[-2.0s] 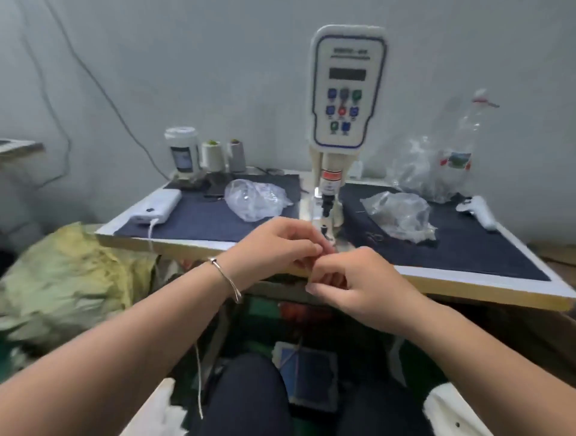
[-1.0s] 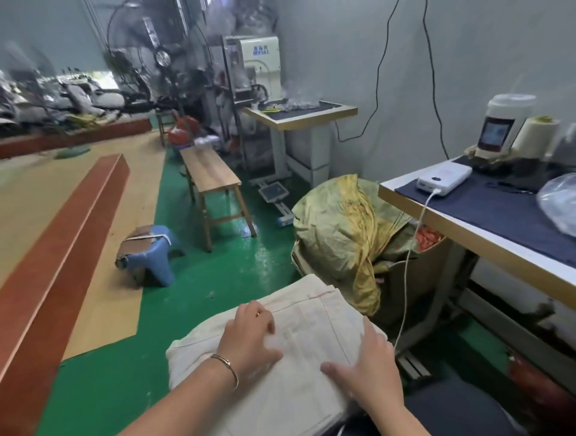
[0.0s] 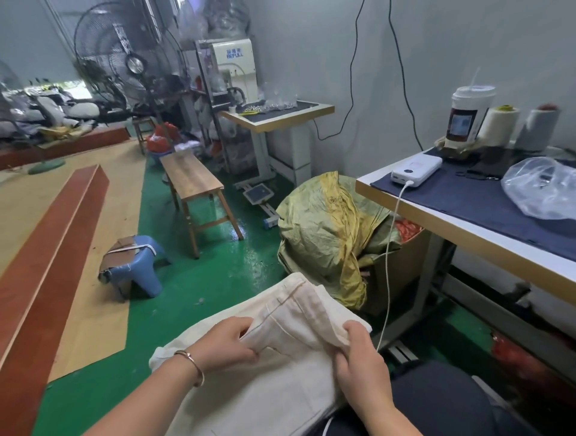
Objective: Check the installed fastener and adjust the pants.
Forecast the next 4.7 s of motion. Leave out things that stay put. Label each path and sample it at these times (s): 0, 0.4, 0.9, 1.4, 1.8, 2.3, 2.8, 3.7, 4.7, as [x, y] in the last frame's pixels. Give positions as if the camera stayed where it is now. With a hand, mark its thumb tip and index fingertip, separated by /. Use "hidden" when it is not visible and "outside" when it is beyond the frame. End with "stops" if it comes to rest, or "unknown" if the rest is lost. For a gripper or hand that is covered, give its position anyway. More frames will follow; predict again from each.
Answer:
cream pants: [275, 364] [243, 322] [256, 203] [339, 254] [463, 226] hidden hidden hidden outside
left hand: [256, 358]/[250, 340] [221, 274]/[234, 262] [215, 106]/[216, 100] [304, 181]/[312, 187] [367, 214]/[377, 223] unknown
right hand: [335, 349]/[338, 325] [345, 328]/[354, 315] [308, 419]/[294, 378] [365, 286]/[348, 278] [498, 220]/[491, 203] unknown

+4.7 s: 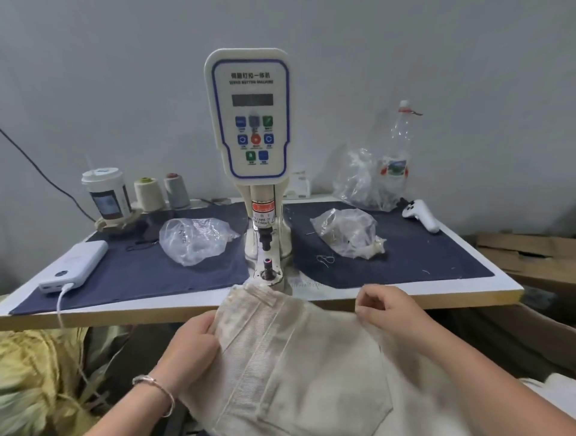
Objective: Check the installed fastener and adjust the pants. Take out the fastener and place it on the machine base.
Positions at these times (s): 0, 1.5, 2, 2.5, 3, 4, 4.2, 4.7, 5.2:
cream pants: [320, 373] [276, 340] [275, 341] [275, 343] [274, 344] [274, 331] [272, 329] stops
left hand: [222, 338]/[234, 336] [218, 265]/[201, 293] [208, 271]/[194, 298] [210, 272]/[192, 300] [212, 272]/[188, 296] stops
right hand: [356, 308]/[361, 312] [347, 241]/[340, 246] [349, 246]/[343, 247] [353, 245]/[348, 246] [351, 246]/[347, 248] [350, 246]/[349, 248] [349, 246]/[348, 247] [355, 246]/[348, 253] [358, 251]/[367, 249]

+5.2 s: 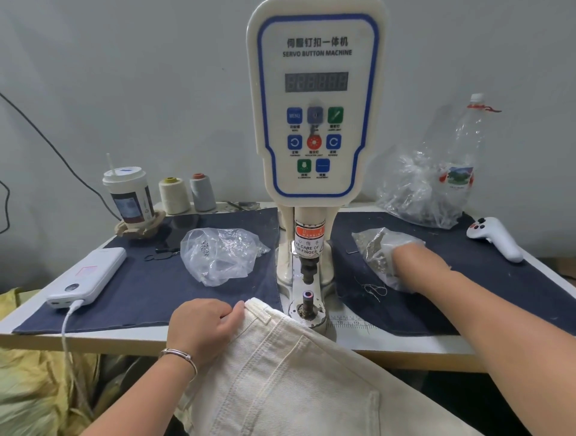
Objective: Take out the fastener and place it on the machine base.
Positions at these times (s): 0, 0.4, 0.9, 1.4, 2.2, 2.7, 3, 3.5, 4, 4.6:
cream pants: [306, 382] [306, 379] [304, 376] [303, 381] [297, 389] [299, 399] [297, 397] [296, 400] [296, 409] [293, 408]
small metal fastener cap: hidden hidden hidden hidden [324, 296] [313, 283] stops
right hand: [416, 282]/[430, 281] [401, 267]/[403, 267] [405, 269]/[406, 272] [406, 261]/[407, 266] [322, 296]/[322, 300] [308, 288]/[308, 292] [309, 285]/[307, 288] [313, 290]/[307, 286] [312, 293]/[300, 288] [322, 294]/[305, 290]

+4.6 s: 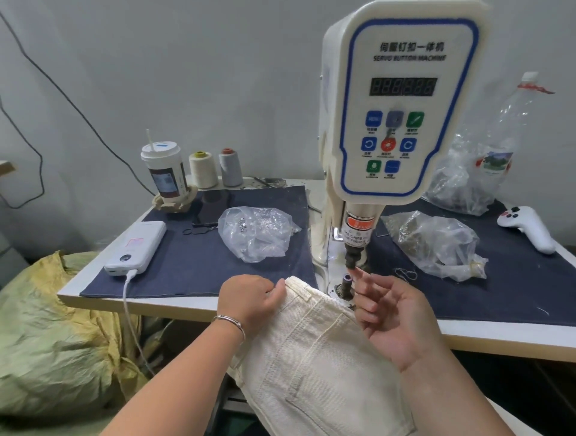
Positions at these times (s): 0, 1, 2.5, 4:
cream pants: [328, 373] [266, 350] [267, 347] [265, 342]
left hand: [280, 278]/[255, 304] [272, 286]/[255, 292] stops
right hand: [364, 280]/[344, 273] [256, 225]/[253, 222] [262, 226]/[259, 222] [264, 221]/[262, 217]

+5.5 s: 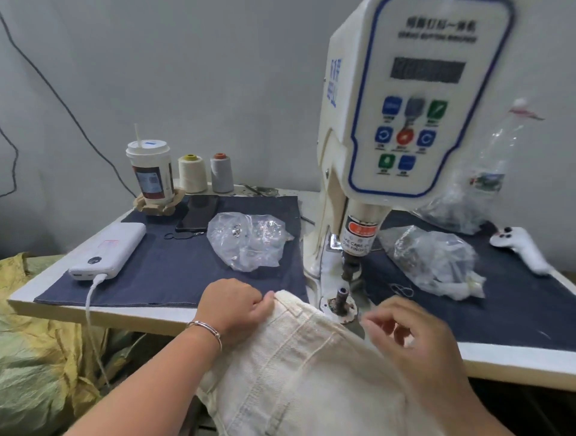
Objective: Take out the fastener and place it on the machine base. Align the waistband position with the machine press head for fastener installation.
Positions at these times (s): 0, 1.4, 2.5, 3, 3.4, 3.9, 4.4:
cream pants: [315, 382] [333, 399] outside outside outside outside outside
small metal fastener pin: [364, 320] [347, 293] stops
left hand: [271, 288]/[238, 308] [275, 290]/[243, 313] [402, 338]/[377, 383] outside/[565, 383] outside outside/[396, 390] outside/[519, 399]
right hand: [358, 326]/[362, 333] [370, 308]/[370, 311] outside outside outside outside outside

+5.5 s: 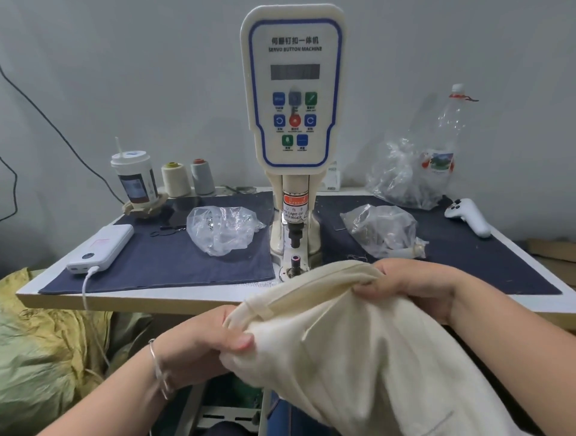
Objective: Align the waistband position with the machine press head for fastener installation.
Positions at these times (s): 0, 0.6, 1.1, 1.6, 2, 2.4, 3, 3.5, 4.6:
cream pants: [369, 355] [344, 322] [331, 315] [325, 311] [319, 312] [320, 311] [320, 311] [320, 311] [331, 312]
left hand: [264, 339]/[287, 337] [260, 250]/[271, 257] [262, 240]/[269, 250] [267, 235]/[261, 251] [268, 244]/[267, 251] [271, 246]/[269, 253] [271, 249]/[270, 256] [271, 250]/[270, 256] [260, 245]/[258, 259]
right hand: [354, 302]/[340, 303] [325, 257]/[323, 267] [324, 244]/[322, 244] [331, 241]/[336, 251] [336, 246]/[346, 255] [337, 247]/[343, 254] [340, 247]/[351, 254] [340, 247]/[351, 254] [333, 240]/[327, 248]

